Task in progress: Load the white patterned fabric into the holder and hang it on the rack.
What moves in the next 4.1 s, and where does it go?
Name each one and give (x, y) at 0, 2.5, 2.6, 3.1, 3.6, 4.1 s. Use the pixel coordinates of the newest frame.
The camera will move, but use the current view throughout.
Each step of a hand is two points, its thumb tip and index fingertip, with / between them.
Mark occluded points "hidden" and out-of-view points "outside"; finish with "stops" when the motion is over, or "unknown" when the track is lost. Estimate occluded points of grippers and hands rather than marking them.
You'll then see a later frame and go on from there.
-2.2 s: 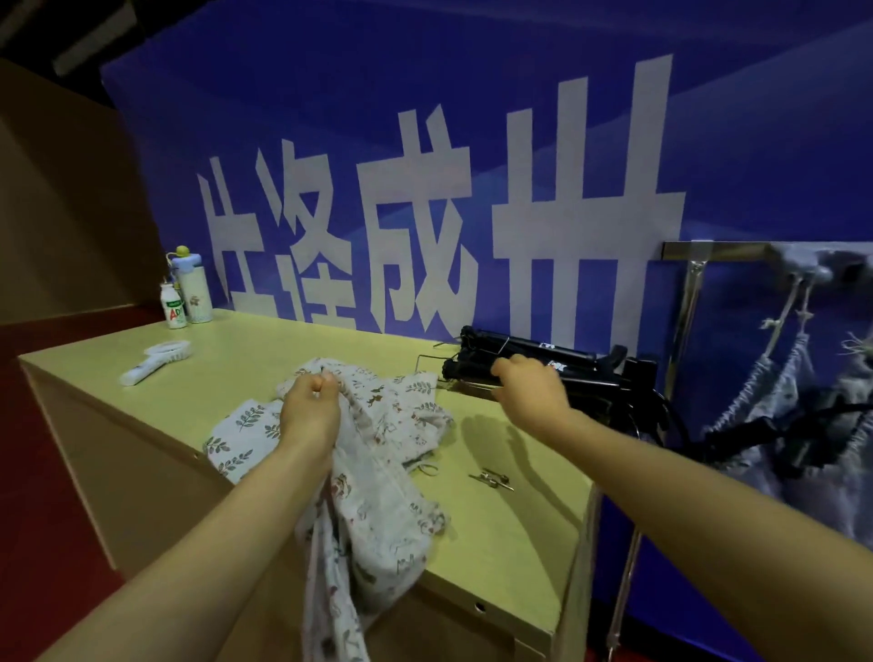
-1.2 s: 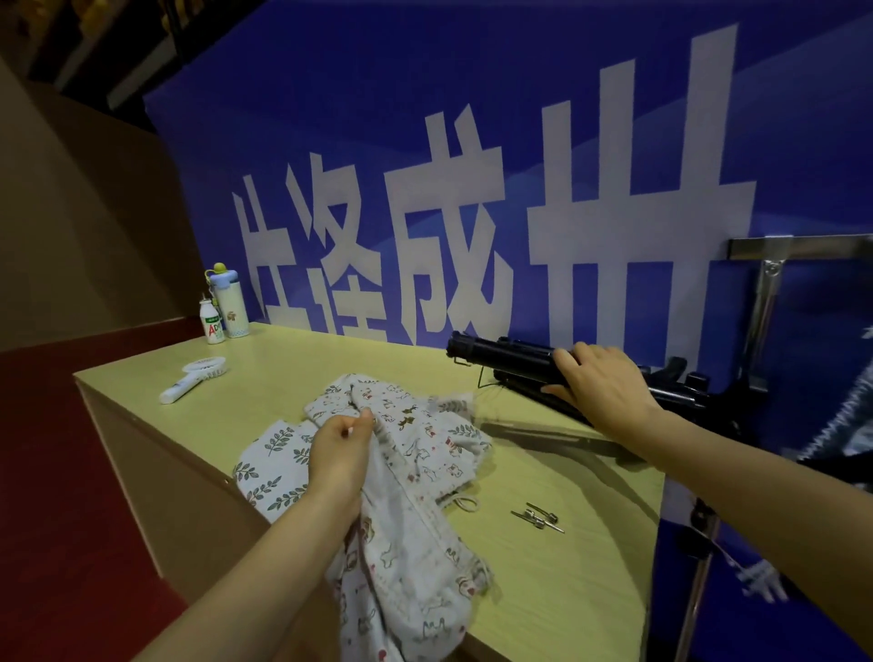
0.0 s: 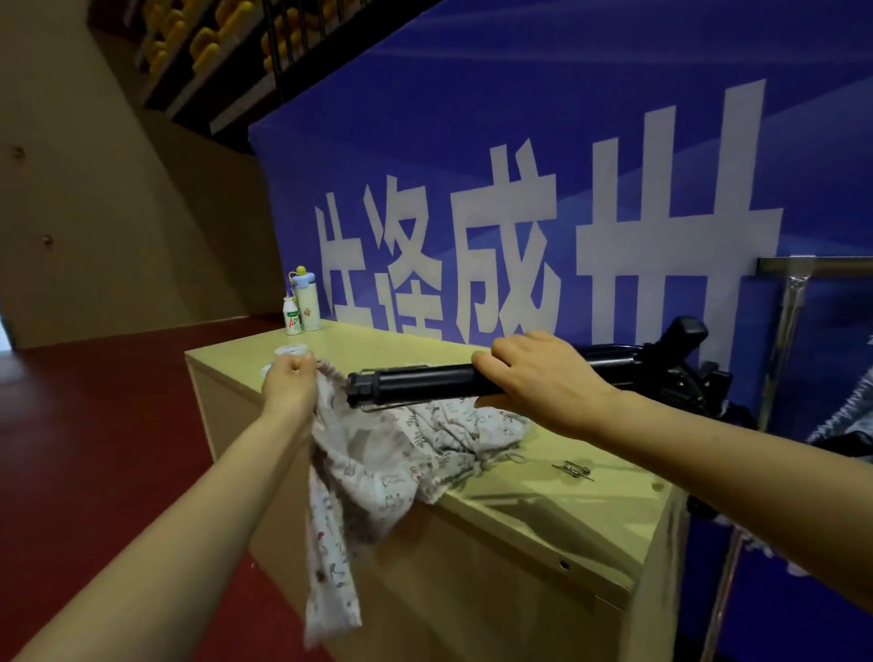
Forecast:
white animal-print drawstring bag: (352, 485) hidden (407, 472) (497, 443) (610, 417) (751, 406)
black hand air pump: (525, 375) (468, 419) (464, 390) (546, 293) (694, 237) (790, 188)
right hand: (478, 401)/(482, 366) (458, 390)/(471, 418) (458, 352)/(467, 382) (546, 266)/(554, 296) (741, 181)/(692, 223) (754, 303)/(755, 267)

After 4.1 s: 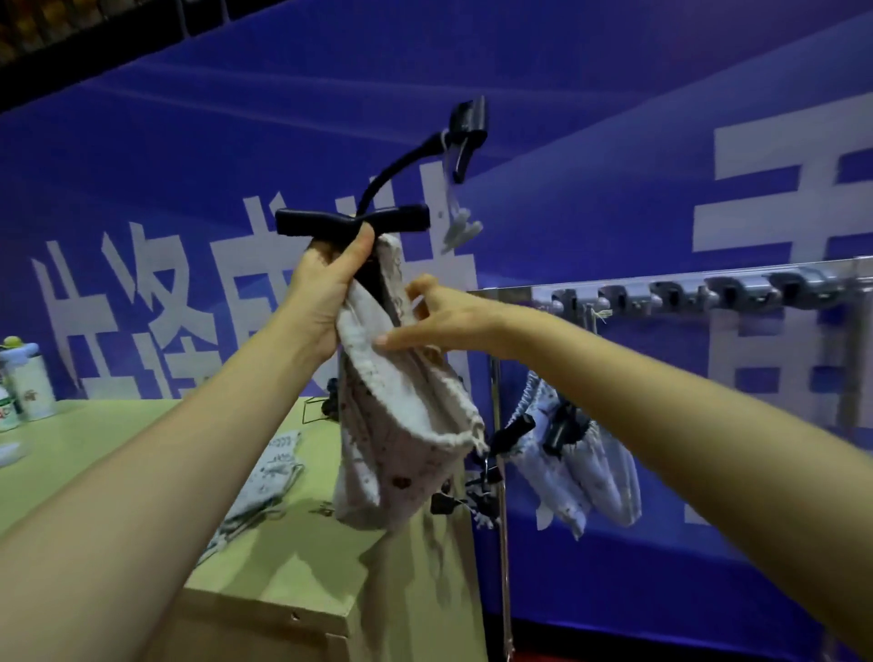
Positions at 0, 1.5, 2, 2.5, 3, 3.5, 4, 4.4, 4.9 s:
white animal-print drawstring bag: (396, 423) (634, 480) (665, 495) (676, 490) (679, 479) (655, 457) (647, 463) (653, 478) (644, 466)
black hand air pump: (362, 259) (567, 378) (623, 374) (629, 366) (636, 349) (615, 357) (612, 371) (621, 379) (594, 397)
left hand: (369, 229)/(379, 230) (582, 352)/(586, 367) (636, 340)/(648, 362) (637, 328)/(662, 352) (654, 350)/(669, 357) (618, 330)/(627, 344) (615, 335)/(625, 347) (630, 335)/(639, 354) (607, 353)/(609, 378)
right hand: (380, 342)/(394, 311) (684, 369)/(683, 376) (642, 377)/(643, 373) (645, 372)/(629, 366) (642, 357)/(656, 359) (646, 349)/(641, 344) (657, 347)/(654, 352) (664, 345)/(659, 350) (669, 326)/(673, 332)

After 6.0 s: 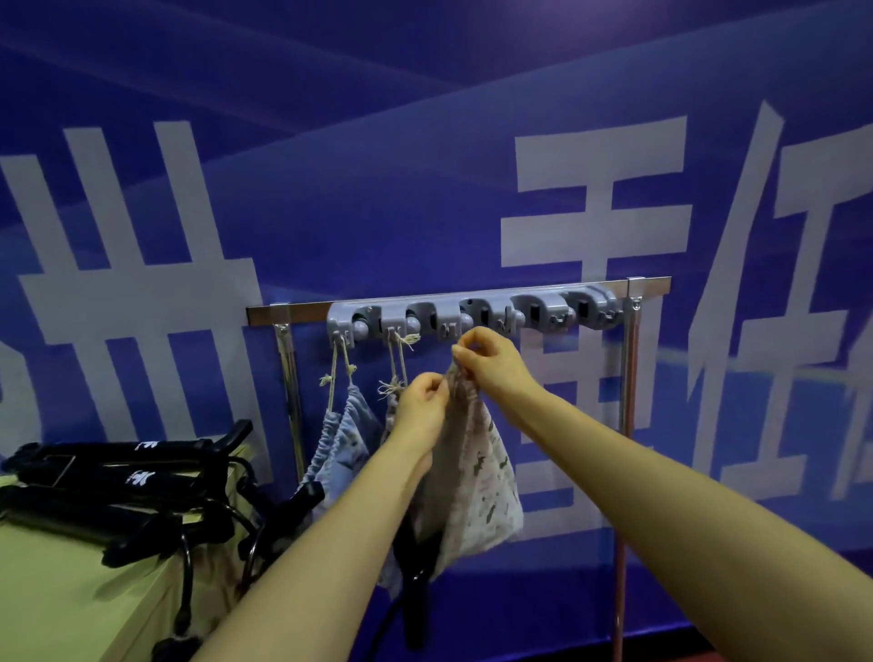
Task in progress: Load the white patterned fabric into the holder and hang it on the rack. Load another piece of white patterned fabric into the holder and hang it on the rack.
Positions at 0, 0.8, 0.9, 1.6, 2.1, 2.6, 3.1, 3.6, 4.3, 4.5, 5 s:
white animal-print drawstring bag: (471, 485) (480, 445) (476, 448) (470, 495) (424, 530) (424, 530) (424, 530) (424, 530) hidden hidden hidden
black hand air pump: (415, 573) (408, 523) (408, 527) (441, 518) (420, 513) (420, 513) (420, 513) (420, 513) hidden hidden hidden
left hand: (447, 378)/(457, 386) (429, 341)/(442, 347) (433, 351)/(443, 358) (427, 385)/(437, 393) (76, 506)/(86, 525) outside outside outside unknown
right hand: (456, 346)/(457, 354) (451, 318)/(452, 324) (458, 329)/(459, 336) (439, 347)/(441, 348) (116, 472)/(129, 496) outside outside outside unknown

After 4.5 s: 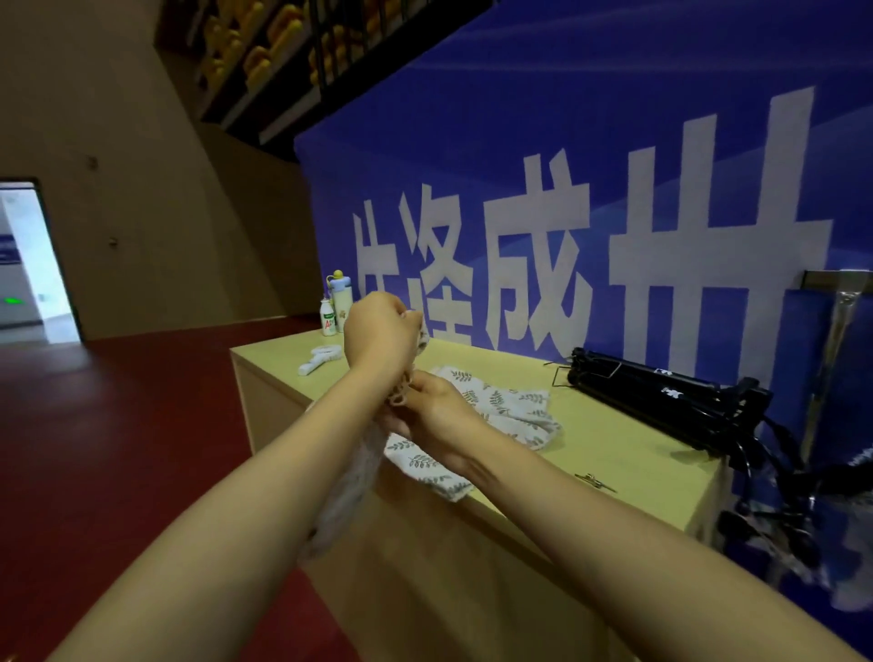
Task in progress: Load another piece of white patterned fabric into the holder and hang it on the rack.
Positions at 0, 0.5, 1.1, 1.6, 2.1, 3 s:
white animal-print drawstring bag: (352, 478) (467, 512) (455, 501) (479, 496) (482, 485) (478, 484)
black hand air pump: (645, 412) (645, 412) (645, 412) (645, 412) (641, 403) (618, 393)
metal inflation needle: (543, 409) (497, 359) hidden hidden hidden hidden
left hand: (412, 306)/(410, 331) (454, 379)/(439, 404) (461, 352)/(453, 382) (496, 359)/(489, 384) (497, 372)/(486, 390) (470, 371)/(457, 389)
right hand: (382, 397)/(370, 390) (492, 363)/(477, 374) (485, 447)/(491, 454) (618, 408)/(632, 395) (641, 416)/(656, 403) (617, 403)/(629, 382)

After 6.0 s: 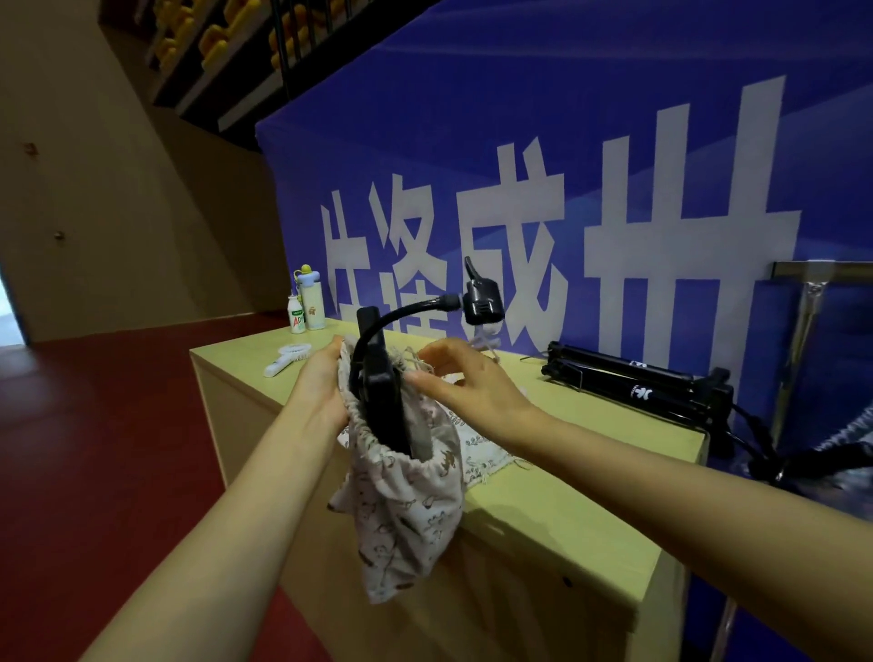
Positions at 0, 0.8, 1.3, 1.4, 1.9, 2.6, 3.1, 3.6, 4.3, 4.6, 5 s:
white animal-print drawstring bag: (402, 505) (456, 605) outside outside outside outside outside outside outside outside outside
black hand air pump: (382, 396) (433, 443) (804, 481) outside outside outside outside outside outside outside outside
left hand: (347, 343)/(369, 342) (418, 344)/(427, 367) (711, 355)/(788, 391) (795, 371)/(863, 400) outside outside outside outside outside outside (513, 419)/(504, 431)
right hand: (406, 371)/(414, 358) (478, 339)/(473, 343) (768, 368)/(810, 378) outside outside outside outside outside outside outside (598, 456)/(601, 456)

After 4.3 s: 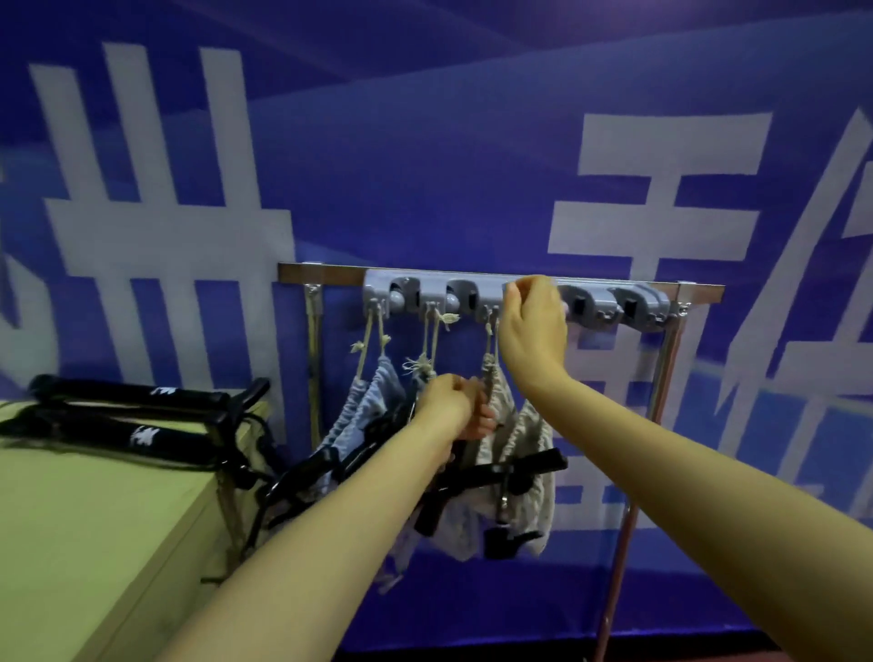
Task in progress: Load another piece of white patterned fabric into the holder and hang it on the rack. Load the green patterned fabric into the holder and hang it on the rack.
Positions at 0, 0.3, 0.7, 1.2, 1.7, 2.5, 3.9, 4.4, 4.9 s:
white animal-print drawstring bag: (529, 485) (517, 467) (517, 467) hidden hidden hidden hidden hidden hidden
black hand air pump: (511, 471) (451, 575) (451, 575) hidden hidden hidden hidden hidden hidden
left hand: (472, 378)/(481, 398) (302, 428)/(308, 459) outside outside outside outside outside outside outside
right hand: (517, 281)/(511, 294) (309, 305)/(306, 339) outside outside outside outside outside (71, 467)/(91, 422) (80, 466)/(132, 417)

